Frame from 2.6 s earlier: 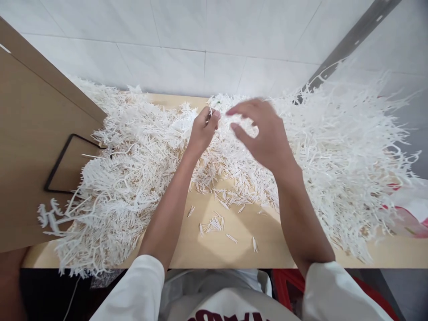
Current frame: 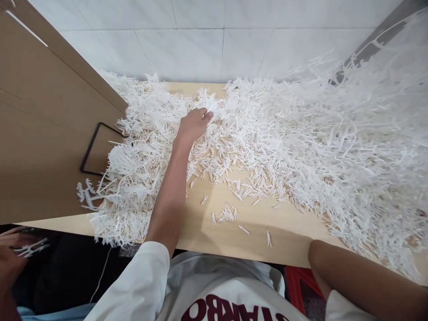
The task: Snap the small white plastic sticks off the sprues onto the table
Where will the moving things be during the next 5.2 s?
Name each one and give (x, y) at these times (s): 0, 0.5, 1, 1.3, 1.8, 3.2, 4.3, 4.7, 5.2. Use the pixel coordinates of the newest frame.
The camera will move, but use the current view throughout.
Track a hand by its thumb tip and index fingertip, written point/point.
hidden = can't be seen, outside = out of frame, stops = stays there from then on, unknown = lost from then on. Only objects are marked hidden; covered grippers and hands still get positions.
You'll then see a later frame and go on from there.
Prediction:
white plastic branched sprue: hidden (203, 105) (227, 133) (226, 150) (242, 166) (243, 168) (240, 156) stops
left hand: (212, 113)/(203, 122) (209, 95)/(205, 102) (217, 101)/(219, 103) (204, 148)/(215, 138) (243, 169)/(238, 161) (242, 168)/(240, 166) (236, 153)/(240, 150) (235, 150)/(236, 152) (235, 151)/(236, 148)

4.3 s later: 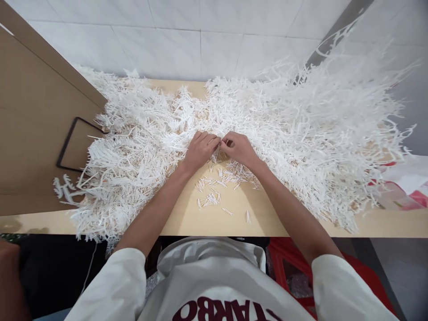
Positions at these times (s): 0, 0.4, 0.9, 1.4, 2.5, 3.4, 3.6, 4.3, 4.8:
white plastic branched sprue: (219, 146) (216, 147) (216, 146) (184, 123) hidden hidden hidden hidden hidden
white plastic branched sprue: hidden hidden hidden hidden (225, 156) (212, 154) (215, 154) (217, 155) (216, 147)
left hand: (216, 143)/(220, 141) (215, 141)/(217, 143) (214, 141)/(216, 139) (188, 115)/(188, 118) (226, 173)/(231, 169) (210, 145)/(212, 149) (217, 148)/(217, 147) (215, 146)/(215, 151) (213, 145)/(215, 144)

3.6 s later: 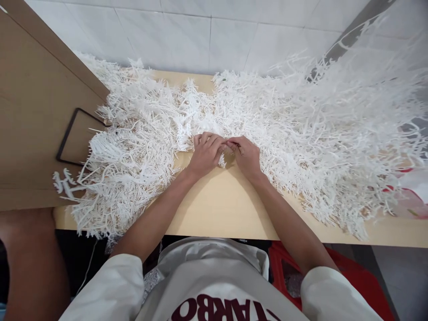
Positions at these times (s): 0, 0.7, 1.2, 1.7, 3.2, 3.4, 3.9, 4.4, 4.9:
left hand: (225, 146)/(225, 145) (223, 144)/(222, 149) (221, 142)/(223, 142) (223, 147)/(225, 145) (218, 142)/(218, 142) (220, 146)/(224, 145) (219, 146)/(222, 148) (221, 146)/(224, 150) (213, 141)/(218, 141)
right hand: (229, 144)/(226, 142) (227, 149)/(229, 155) (233, 142)/(229, 137) (231, 145)/(226, 144) (232, 152)/(227, 149) (228, 147)/(227, 140) (228, 151)/(226, 152) (230, 155)/(230, 160) (226, 151)/(224, 147)

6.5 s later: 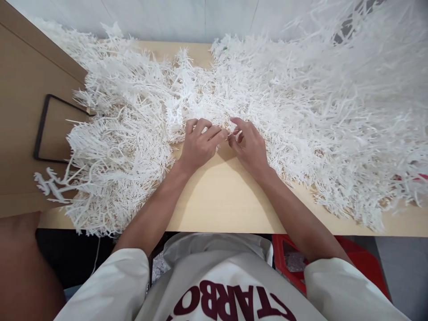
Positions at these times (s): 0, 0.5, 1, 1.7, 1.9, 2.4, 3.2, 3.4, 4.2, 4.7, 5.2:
white plastic branched sprue: (225, 136) (215, 138) (226, 138) (226, 139) (227, 144) (228, 147) (227, 136) (229, 137) (219, 138) (226, 143) (225, 149)
left hand: (222, 135)/(224, 135) (218, 128)/(218, 131) (222, 132)/(223, 123) (225, 135)/(229, 129) (224, 136)/(226, 134) (226, 140)/(227, 139) (223, 130)/(225, 127) (224, 132)/(227, 129) (218, 127)/(217, 129) (221, 135)/(223, 138) (222, 137)/(222, 139)
right hand: (230, 135)/(230, 121) (224, 158)/(230, 168) (222, 141)/(227, 123) (233, 133)/(232, 131) (232, 136)/(235, 143) (231, 142)/(233, 150) (235, 130)/(234, 119) (232, 134)/(232, 126) (229, 159)/(235, 166) (231, 136)/(229, 134) (231, 138)/(233, 147)

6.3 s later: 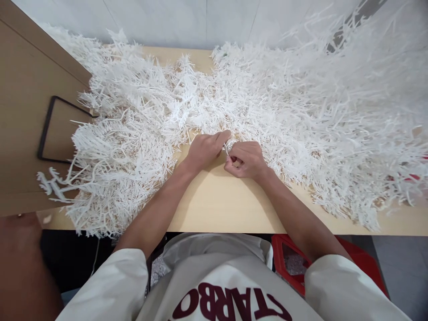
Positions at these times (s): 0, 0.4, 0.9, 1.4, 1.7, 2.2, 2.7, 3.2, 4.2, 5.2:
white plastic branched sprue: (227, 145) (217, 136) (225, 143) (223, 148) (223, 147) (219, 142) (223, 148) (220, 140) (222, 149) (222, 140)
left hand: (217, 141)/(225, 138) (212, 134)/(216, 128) (220, 138)/(220, 139) (222, 140)/(221, 143) (216, 140)/(222, 141) (215, 131)/(217, 132) (219, 140)/(220, 142) (218, 131)/(217, 133) (222, 140)/(220, 143) (217, 132)/(217, 133)
right hand: (230, 158)/(237, 165) (228, 157)/(224, 151) (232, 141)/(227, 137) (234, 146)/(237, 153) (232, 150)/(236, 157) (229, 151)/(225, 148) (232, 145)/(235, 153) (225, 152)/(223, 150) (226, 153)/(231, 162) (232, 138)/(232, 127)

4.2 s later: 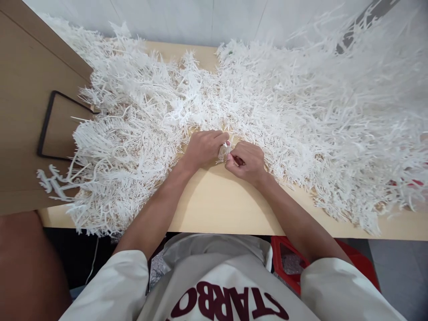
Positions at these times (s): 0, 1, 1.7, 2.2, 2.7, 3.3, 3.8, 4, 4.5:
white plastic branched sprue: (225, 150) (225, 141) (231, 146) (230, 141) (231, 144) (224, 141) (230, 140) (229, 139) (224, 136)
left hand: (225, 141)/(223, 143) (221, 132)/(221, 133) (229, 138)/(222, 140) (230, 134)/(222, 136) (229, 138)/(223, 140) (227, 133)/(220, 136) (229, 133)/(222, 135) (229, 132)/(222, 134) (222, 124)/(216, 131)
right hand: (230, 154)/(234, 164) (237, 139)/(237, 128) (241, 145)/(241, 150) (238, 138)/(235, 132) (233, 152)/(231, 148) (227, 145)/(227, 140) (229, 150)/(230, 142) (230, 148)/(231, 143) (231, 143)/(232, 144)

